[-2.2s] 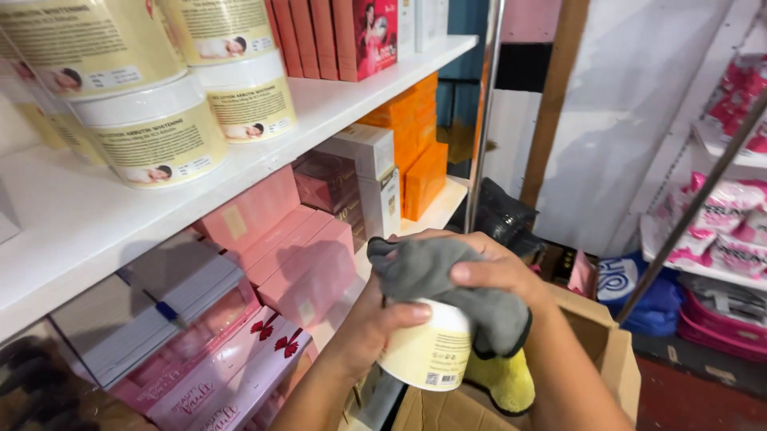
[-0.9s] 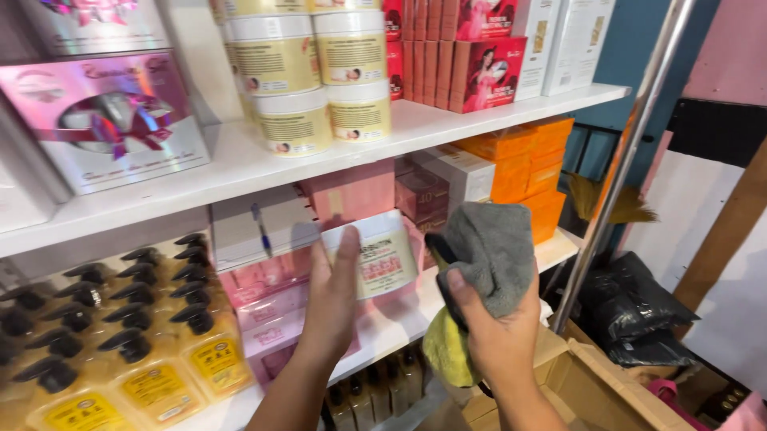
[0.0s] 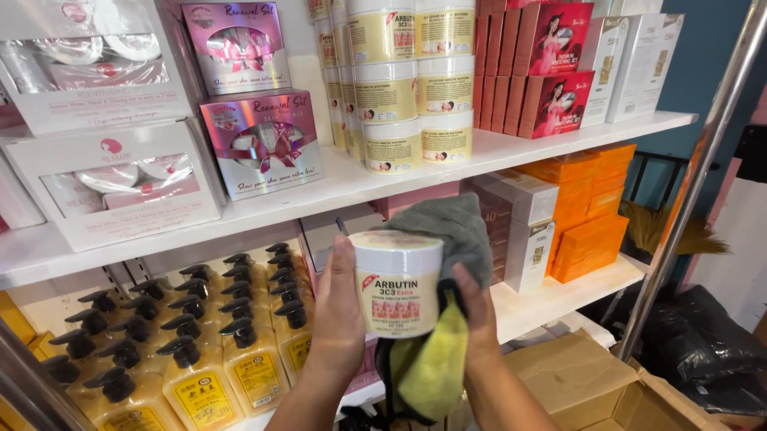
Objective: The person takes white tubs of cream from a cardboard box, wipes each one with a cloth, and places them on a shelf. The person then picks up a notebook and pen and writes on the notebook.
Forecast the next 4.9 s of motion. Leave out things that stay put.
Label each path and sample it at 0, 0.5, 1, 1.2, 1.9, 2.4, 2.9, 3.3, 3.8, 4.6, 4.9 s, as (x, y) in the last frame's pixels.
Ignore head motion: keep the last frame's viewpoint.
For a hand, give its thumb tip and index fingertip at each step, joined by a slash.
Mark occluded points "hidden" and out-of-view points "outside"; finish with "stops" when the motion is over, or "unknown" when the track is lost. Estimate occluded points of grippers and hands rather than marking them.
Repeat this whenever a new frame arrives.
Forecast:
cream tub with white lid and yellow label: (399, 285) (408, 277) (409, 176) (408, 152) (453, 17) outside outside outside outside outside outside
gray and yellow cloth: (439, 305) (458, 257) (523, 235) (535, 233) (473, 180) (474, 138) (479, 132) (482, 131) (483, 131) (395, 135) (359, 195)
left hand: (337, 243)/(383, 244) (381, 240)/(395, 239) (409, 160)/(401, 159) (445, 137)/(394, 128) (466, 42)/outside outside (449, 2)/outside (433, 52)/outside (438, 50)/outside (337, 125)/(306, 58) (308, 156)/(276, 86)
right hand: (458, 272)/(438, 249) (461, 231)/(460, 196) (512, 182)/(518, 164) (494, 195)/(510, 122) (449, 138)/(517, 15) (447, 86)/outside (448, 80)/outside (452, 77)/outside (449, 71)/(469, 1) (411, 92)/(420, 57) (335, 141)/(318, 120)

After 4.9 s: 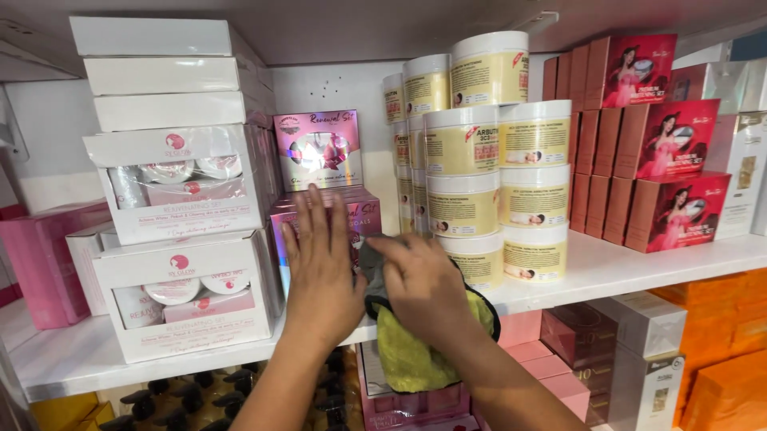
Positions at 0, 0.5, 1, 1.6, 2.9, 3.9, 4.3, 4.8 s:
gray and yellow cloth: (419, 329) (416, 332) (403, 344) (401, 306) (435, 319) (399, 308) (422, 289) (422, 289)
shiny pink Renewal Set box: (328, 245) (328, 245) (318, 250) (323, 251) (344, 247) (328, 243) stops
left hand: (361, 268)/(331, 193) (354, 277)/(320, 201) (329, 275)/(313, 208) (339, 273)/(311, 228) (345, 263)/(330, 211) (336, 283)/(325, 232) (373, 402)/(361, 343) outside/(386, 369)
right hand: (393, 258)/(375, 232) (361, 290)/(378, 234) (367, 314)/(377, 280) (392, 289)/(424, 257) (437, 312)/(453, 276) (375, 269)/(390, 216) (403, 404)/(382, 370) outside/(403, 380)

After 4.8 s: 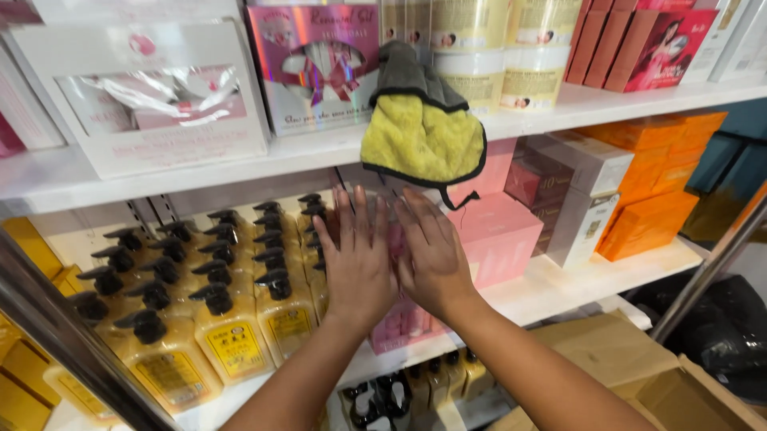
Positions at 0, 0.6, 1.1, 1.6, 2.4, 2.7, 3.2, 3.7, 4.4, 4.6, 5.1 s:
spiral notebook: (368, 199) (368, 199) (385, 227) (385, 274) (455, 330) (562, 328) (625, 317) (617, 306) (621, 286) (612, 300) (637, 312)
clear pen with blue cap: hidden hidden (392, 228) (396, 267) (474, 316) (614, 296) (696, 321) (701, 332) (722, 335) outside (718, 281)
left hand: (395, 251)/(378, 198) (373, 233)/(379, 210) (376, 255)/(361, 224) (376, 277)/(384, 271) (433, 335)/(442, 322) (510, 350)/(520, 332) (543, 341)/(543, 311) (520, 296)/(534, 281) (530, 253)/(550, 247) (525, 263)/(545, 266) (541, 283)/(564, 282)
right hand: (407, 247)/(399, 202) (401, 239)/(399, 197) (409, 259)/(399, 241) (418, 337)/(405, 299) (481, 356)/(491, 330) (597, 332)/(609, 319) (655, 326)/(648, 305) (648, 340)/(663, 307) (660, 326)/(676, 301) (757, 331)/(741, 323) (634, 264)/(670, 258)

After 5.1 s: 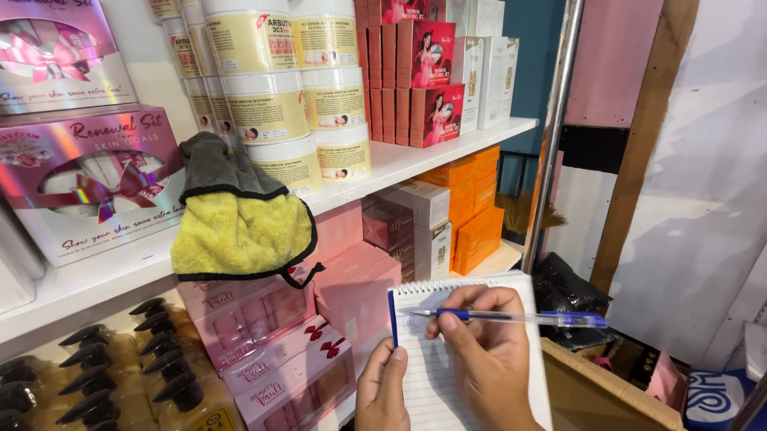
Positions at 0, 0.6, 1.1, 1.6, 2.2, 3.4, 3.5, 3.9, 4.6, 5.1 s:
spiral notebook: (467, 365) (459, 376) (483, 384) (482, 384) (479, 385) (493, 392) (492, 391) (496, 406) (489, 411) (484, 415)
clear pen with blue cap: (509, 317) (536, 359) (536, 403) (517, 414) (524, 404) (551, 356) (553, 359) (551, 408) (535, 416) (533, 407)
left hand: (400, 350)/(419, 341) (391, 351)/(416, 338) (409, 359)/(422, 345) (412, 352)/(429, 342) (412, 352)/(430, 341) (420, 330)/(445, 323) (420, 331)/(446, 323) (422, 347)/(448, 339) (420, 353)/(445, 343) (418, 356)/(443, 350)
right hand: (452, 323)/(474, 309) (445, 343)/(456, 335) (449, 368)/(466, 372) (441, 364)/(456, 374) (443, 364)/(460, 374) (462, 336)/(474, 333) (462, 341)/(481, 339) (459, 364)/(480, 372) (445, 368)/(469, 376) (447, 366)/(468, 377)

